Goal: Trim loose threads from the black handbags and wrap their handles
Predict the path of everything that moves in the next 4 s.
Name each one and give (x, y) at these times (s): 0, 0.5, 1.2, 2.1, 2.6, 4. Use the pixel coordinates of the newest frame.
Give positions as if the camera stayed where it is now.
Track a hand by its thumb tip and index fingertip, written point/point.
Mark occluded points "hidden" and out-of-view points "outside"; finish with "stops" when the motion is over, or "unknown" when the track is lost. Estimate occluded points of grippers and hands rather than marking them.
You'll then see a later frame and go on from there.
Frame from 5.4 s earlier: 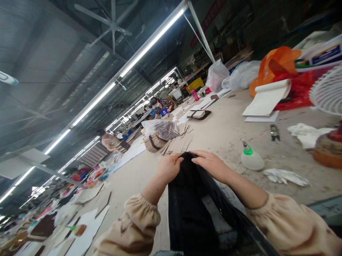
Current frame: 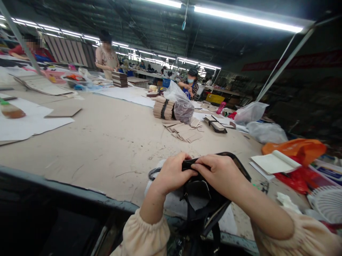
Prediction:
black handbag: (207, 193) (207, 194) (212, 196) (213, 198) (212, 198) (215, 205)
left hand: (196, 171)/(192, 162) (194, 169)/(194, 169) (193, 167)/(193, 168) (198, 166)/(199, 167) (198, 167)/(199, 172) (205, 169)/(209, 172)
right hand: (196, 164)/(196, 169) (198, 163)/(200, 168) (209, 170)/(212, 174) (215, 162)/(219, 169) (215, 162)/(220, 169) (217, 165)/(218, 167)

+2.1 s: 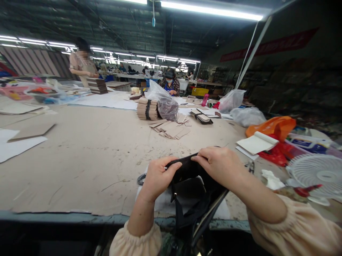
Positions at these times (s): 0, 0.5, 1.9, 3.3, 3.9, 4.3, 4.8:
black handbag: (198, 192) (196, 193) (199, 199) (206, 197) (206, 202) (204, 205) (213, 208)
left hand: (179, 163)/(182, 164) (180, 164)/(182, 169) (185, 166)/(190, 168) (189, 162)/(190, 162) (183, 166)/(184, 166) (195, 166)/(192, 168) (201, 166)/(195, 171)
right hand: (196, 156)/(202, 162) (196, 156)/(203, 161) (198, 158)/(199, 160) (208, 154)/(205, 151) (204, 157)/(204, 157) (206, 161)/(205, 159) (227, 160)/(223, 155)

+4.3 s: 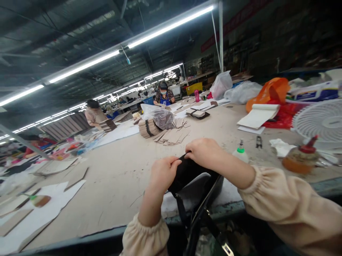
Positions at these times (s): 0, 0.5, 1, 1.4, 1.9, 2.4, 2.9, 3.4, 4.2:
black handbag: (195, 191) (204, 191) (205, 190) (204, 190) (206, 191) (207, 192) (207, 190) (209, 190) (202, 188)
left hand: (179, 162)/(180, 165) (186, 161)/(184, 167) (187, 159)/(185, 166) (186, 159)/(184, 166) (195, 148)/(193, 154) (193, 146)/(191, 151) (197, 148)/(199, 144) (196, 152)/(199, 150) (195, 152)/(196, 151)
right hand: (187, 155)/(189, 154) (204, 149)/(202, 145) (203, 145)/(201, 145) (201, 145)/(201, 145) (202, 142)/(199, 139) (208, 172)/(218, 145) (210, 170)/(219, 143) (210, 151)/(209, 145) (202, 148)/(201, 147)

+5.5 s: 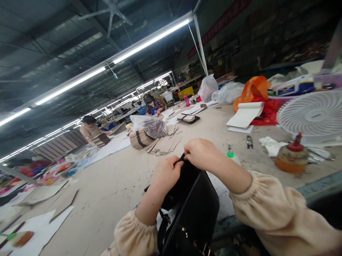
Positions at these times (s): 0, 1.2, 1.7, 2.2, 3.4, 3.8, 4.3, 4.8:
black handbag: (190, 206) (191, 203) (192, 200) (179, 197) (196, 192) (193, 192) (191, 195) (189, 194)
left hand: (181, 162)/(181, 166) (184, 153)/(185, 156) (175, 150)/(173, 156) (153, 165)/(154, 171) (191, 174)/(187, 166) (195, 170)/(189, 165) (198, 175)/(194, 178) (187, 167)/(186, 172)
right hand: (187, 155)/(189, 156) (208, 154)/(206, 149) (207, 168)/(204, 156) (204, 205)/(198, 163) (207, 168)/(201, 145) (206, 167)/(198, 147) (206, 169)/(197, 159) (202, 165)/(196, 160)

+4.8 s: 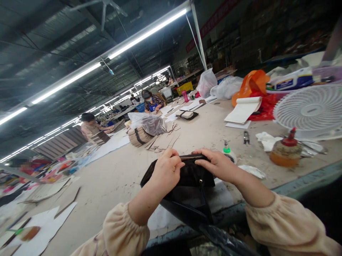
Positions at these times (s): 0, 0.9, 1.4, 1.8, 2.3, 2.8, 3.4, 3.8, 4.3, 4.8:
left hand: (182, 163)/(182, 168) (182, 161)/(181, 167) (181, 161)/(179, 167) (181, 161)/(180, 166) (181, 160)/(179, 165) (181, 160)/(179, 165) (179, 158)/(177, 164) (180, 158)/(178, 164) (179, 157)/(177, 163) (179, 155)/(177, 160)
right hand: (197, 161)/(192, 156) (196, 159)/(193, 161) (191, 161)/(190, 163) (191, 161)/(191, 164) (192, 163)/(191, 163) (192, 158)/(193, 162) (194, 162)/(192, 155) (194, 156)/(198, 163) (198, 162)/(194, 154) (196, 157)/(201, 160)

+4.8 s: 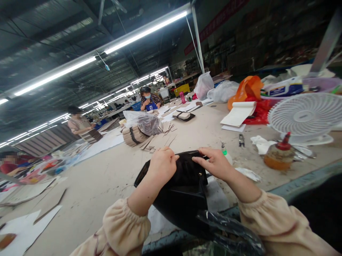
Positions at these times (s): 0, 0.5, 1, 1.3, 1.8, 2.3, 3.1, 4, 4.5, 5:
black handbag: (177, 189) (177, 190) (178, 191) (177, 190) (179, 190) (178, 191) (175, 190) (174, 192) (170, 193) (175, 193)
left hand: (177, 156)/(174, 162) (177, 157)/(174, 163) (177, 157)/(174, 162) (176, 157)/(173, 162) (177, 157)/(174, 163) (175, 161)/(170, 166) (167, 159)/(163, 165) (166, 159)/(163, 164) (161, 167)/(158, 169) (163, 160)/(158, 166)
right hand: (195, 158)/(199, 162) (194, 157)/(195, 160) (189, 160)/(185, 148) (184, 159)/(183, 147) (185, 162)/(185, 158) (184, 160)/(185, 160) (183, 157)/(183, 159) (174, 160)/(178, 160) (171, 160)/(173, 162) (177, 159)/(179, 160)

